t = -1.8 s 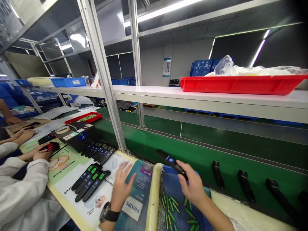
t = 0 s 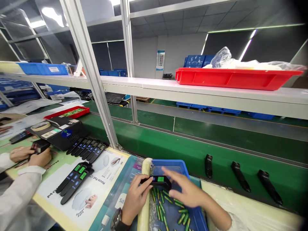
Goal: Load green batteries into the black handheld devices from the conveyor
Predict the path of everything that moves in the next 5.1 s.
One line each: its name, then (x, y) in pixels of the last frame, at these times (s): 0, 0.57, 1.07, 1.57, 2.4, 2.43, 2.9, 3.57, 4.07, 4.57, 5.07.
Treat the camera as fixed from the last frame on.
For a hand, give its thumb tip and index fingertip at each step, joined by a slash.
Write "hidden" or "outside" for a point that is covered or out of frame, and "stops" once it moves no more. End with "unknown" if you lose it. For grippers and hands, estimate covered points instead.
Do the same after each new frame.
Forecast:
black handheld device: (157, 182) (170, 170) (169, 160) (155, 162) (173, 166) (170, 173) (195, 173) (254, 173) stops
black handheld device: (76, 186) (80, 179) (84, 177) (126, 174) (149, 173) (149, 172) (150, 182) (173, 169) (211, 153) (285, 189) (285, 189)
black handheld device: hidden hidden hidden hidden (83, 185) (83, 185) (83, 185) (83, 185) (83, 185) (122, 178) (176, 169)
black handheld device: hidden hidden hidden hidden hidden hidden (80, 184) (80, 184) (80, 184) (80, 184) (89, 172)
left hand: (148, 186)/(154, 178) (87, 181)/(81, 176) (82, 183)/(80, 178) (128, 181)/(127, 173) (151, 176)/(151, 170) (150, 176)/(151, 170) (157, 180)/(159, 172) (161, 179)/(155, 166) (126, 173)/(119, 168) unknown
right hand: (171, 182)/(167, 165) (173, 164)/(172, 160) (174, 160)/(171, 156) (159, 166)/(158, 161) (182, 168)/(181, 160) (178, 170)/(176, 163) unknown

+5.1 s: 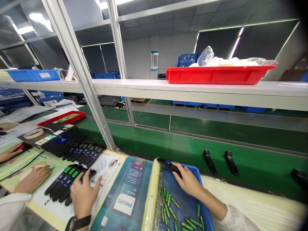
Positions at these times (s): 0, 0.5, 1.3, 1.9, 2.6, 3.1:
black handheld device: (170, 167) (194, 157) (211, 163) stops
black handheld device: (87, 178) (119, 173) (179, 165) (191, 165) (210, 164) (210, 164)
black handheld device: (71, 187) (71, 187) (79, 184) (90, 175) (171, 164) (192, 154)
black handheld device: hidden hidden hidden (65, 184) (70, 179) (104, 178)
right hand: (179, 171)/(176, 163) (193, 153)/(196, 151) (180, 165)/(179, 162) (181, 155)/(183, 148) (176, 165)/(173, 160) (185, 152)/(189, 147)

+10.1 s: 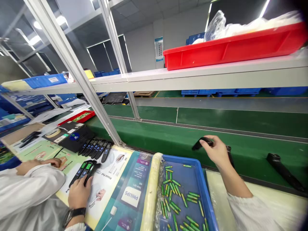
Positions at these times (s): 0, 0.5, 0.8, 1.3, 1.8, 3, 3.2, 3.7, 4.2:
black handheld device: (202, 143) (272, 170) stops
black handheld device: (90, 173) (152, 180) (168, 155) (184, 147) (200, 152) (220, 155) (224, 155) stops
black handheld device: (84, 173) (84, 173) (84, 173) (88, 173) (116, 172) (192, 144) (195, 145) (202, 146) (220, 154)
black handheld device: (78, 173) (78, 173) (78, 173) (78, 173) (78, 173) (89, 169) (118, 166) (168, 172) (170, 173)
left hand: (90, 178)/(87, 176) (151, 184)/(153, 175) (117, 170)/(114, 165) (87, 178)/(85, 175) (116, 178)/(115, 170) (92, 170)/(87, 169) (120, 170)/(117, 162) (165, 179)/(166, 167) (166, 178)/(165, 168)
right hand: (200, 141)/(203, 138) (164, 182)/(158, 169) (172, 164)/(170, 156) (184, 150)/(185, 147) (196, 145)/(201, 146) (195, 142)/(197, 141) (192, 142)/(195, 146) (198, 142)/(202, 145) (169, 184)/(160, 165)

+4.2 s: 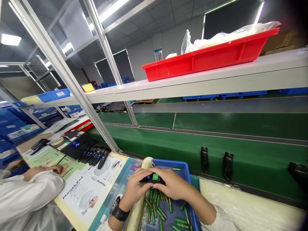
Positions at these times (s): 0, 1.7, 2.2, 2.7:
black handheld device: (153, 178) hidden hidden (156, 162)
black handheld device: (103, 159) (100, 159) (107, 171) (118, 190)
left hand: (153, 185)/(153, 174) (104, 160)/(100, 159) (87, 160)/(92, 158) (121, 192)/(123, 186)

